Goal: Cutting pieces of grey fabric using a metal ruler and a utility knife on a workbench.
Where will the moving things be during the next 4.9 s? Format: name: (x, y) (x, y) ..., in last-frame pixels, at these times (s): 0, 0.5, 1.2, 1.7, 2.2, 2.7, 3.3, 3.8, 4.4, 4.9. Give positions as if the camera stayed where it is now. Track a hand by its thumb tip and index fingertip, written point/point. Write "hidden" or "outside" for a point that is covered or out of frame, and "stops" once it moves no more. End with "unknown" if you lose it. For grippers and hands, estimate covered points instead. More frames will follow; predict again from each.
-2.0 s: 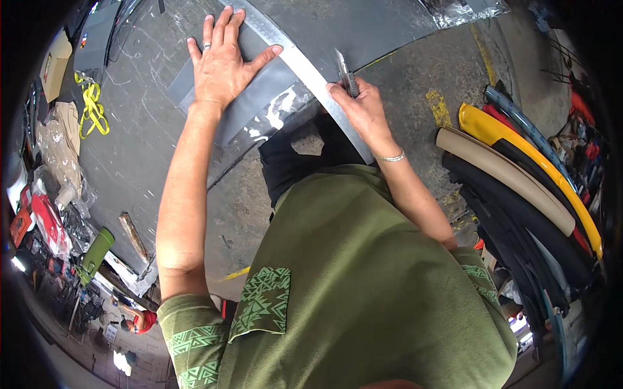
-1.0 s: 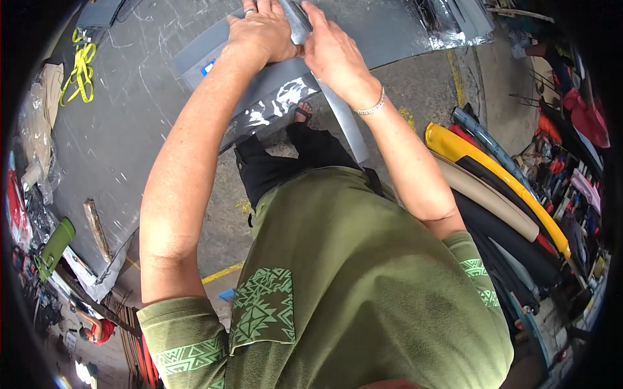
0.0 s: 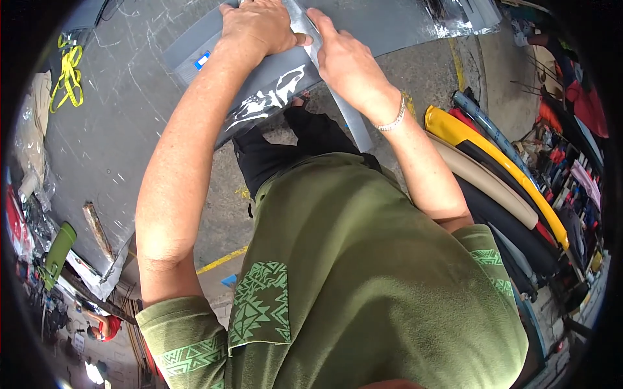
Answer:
long metal ruler: (310, 45) (323, 53) (313, 48) (383, 40) (428, 43) (402, 30) (346, 40) (352, 45) (303, 50) (298, 58)
utility knife: (313, 25) (343, 71) (353, 103) (431, 88) (466, 95) (450, 93) (386, 92) (386, 82) (353, 105) (340, 105)
grey fabric piece with flag patch: (249, 70) (249, 70) (242, 67) (214, 77) (211, 77) (211, 77) (229, 58) (245, 56) stops
left hand: (292, 30)/outside (306, 35)/outside (280, 52)/outside (297, 21)/outside (424, 98)/(424, 79) (392, 132)/(393, 123) (215, 84)/(206, 65) (222, 80)/(192, 54) unknown
right hand: (324, 48)/(317, 13) (356, 95)/(350, 60) (349, 105)/(357, 98) (416, 81)/(420, 82) (450, 88)/(449, 92) (437, 92)/(437, 99) (381, 92)/(383, 93) (378, 84)/(378, 92) (344, 103)/(347, 103) (333, 107)/(338, 98)

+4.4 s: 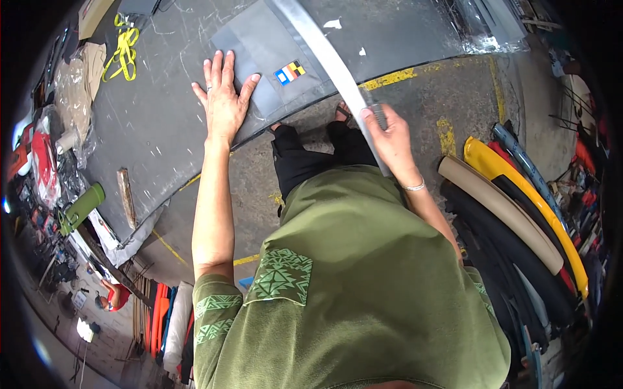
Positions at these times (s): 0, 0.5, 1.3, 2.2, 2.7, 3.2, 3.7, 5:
long metal ruler: (331, 60) (326, 68) (323, 70) (326, 73) (326, 73) (326, 73) (327, 73) (323, 69)
utility knife: (378, 115) (366, 115) (355, 85) (355, 82) (359, 82) stops
right hand: (368, 112)/(372, 113) (358, 116)/(364, 108) (345, 94)/(344, 96) (344, 90)/(345, 97) (342, 91)/(348, 100) (342, 92)/(348, 101) (343, 93)/(346, 100) (347, 96)/(350, 102)

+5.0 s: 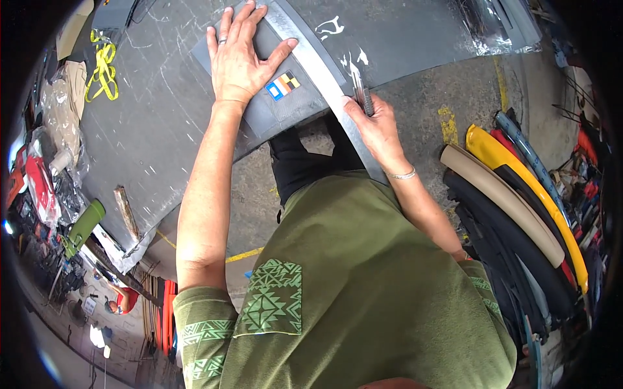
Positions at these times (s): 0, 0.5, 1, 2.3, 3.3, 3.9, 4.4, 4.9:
long metal ruler: (320, 74) (321, 74) (320, 74) (314, 62) (316, 64) stops
utility knife: (361, 90) (362, 91) (363, 91) (354, 78) stops
right hand: (347, 102)/(351, 107) (347, 102)/(351, 109) (347, 103)/(350, 108) (345, 92)/(346, 99) stops

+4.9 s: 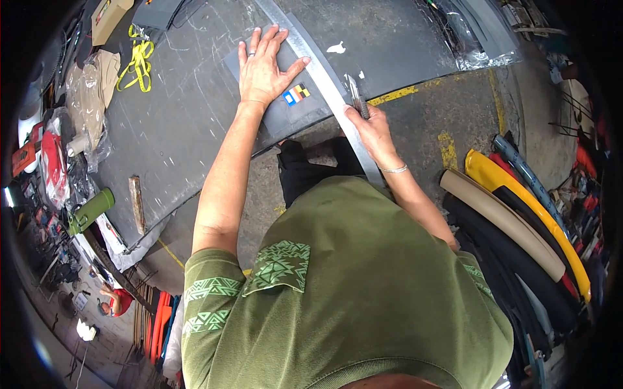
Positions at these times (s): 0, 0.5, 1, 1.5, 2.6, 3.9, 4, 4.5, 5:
long metal ruler: (326, 84) (325, 84) (325, 83) (325, 84) (328, 87) (331, 93) stops
utility knife: (357, 97) (358, 98) (358, 98) (357, 97) (364, 100) (311, 38) (314, 38) (313, 38) (316, 42)
right hand: (348, 110)/(347, 114) (348, 108)/(350, 117) (348, 109)/(349, 117) (347, 108)/(349, 114) (354, 106)/(358, 109) (328, 52)/(319, 27) (329, 52)/(320, 27) (328, 51)/(320, 27) (326, 48)/(316, 29)

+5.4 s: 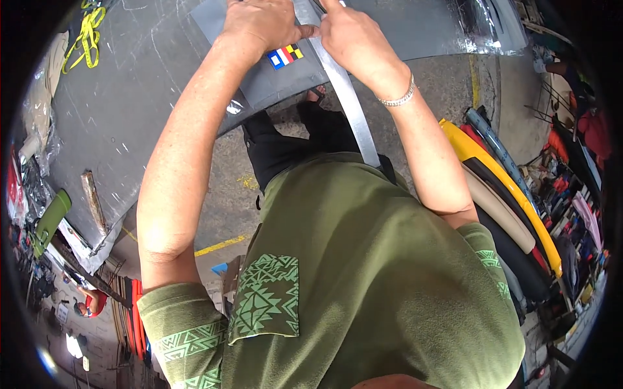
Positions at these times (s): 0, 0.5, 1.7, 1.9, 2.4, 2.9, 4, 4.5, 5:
long metal ruler: (328, 59) hidden (347, 60) (345, 57) (346, 60) (347, 63) (350, 66) (350, 66) (343, 54)
utility knife: (319, 7) (361, 46) (469, 56) (437, 45) (356, 32) hidden hidden hidden hidden
right hand: (353, 22)/outside (371, 66)/(365, 34) (457, 51)/(462, 36) outside outside outside outside outside outside

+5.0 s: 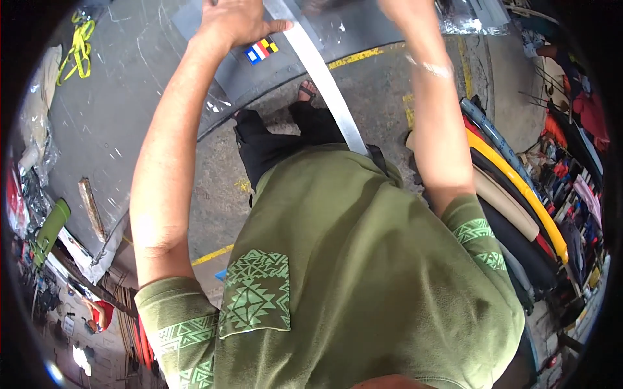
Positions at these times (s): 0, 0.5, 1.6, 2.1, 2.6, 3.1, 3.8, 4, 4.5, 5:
long metal ruler: (304, 48) (292, 34) (382, 9) (385, 15) (387, 18) (278, 42) (268, 48) stops
utility knife: hidden (373, 104) (416, 82) (425, 74) (426, 87) (346, 98) (327, 98) (326, 99) (319, 101) (322, 90)
grey fabric piece with flag patch: (248, 47) (248, 47) (264, 15) (277, 9) (297, 14) stops
left hand: (292, 25)/outside (290, 28)/outside (218, 67)/(209, 38) (264, 71)/(243, 45) (253, 58)/(219, 29) unknown
right hand: outside (374, 126)/(362, 87) (406, 75)/(415, 72) (413, 69)/(411, 75) (414, 78)/(416, 84) (330, 95)/(342, 97) (315, 98)/(335, 105) (317, 104)/(330, 103) (318, 110)/(325, 101) (312, 91)/(318, 91)

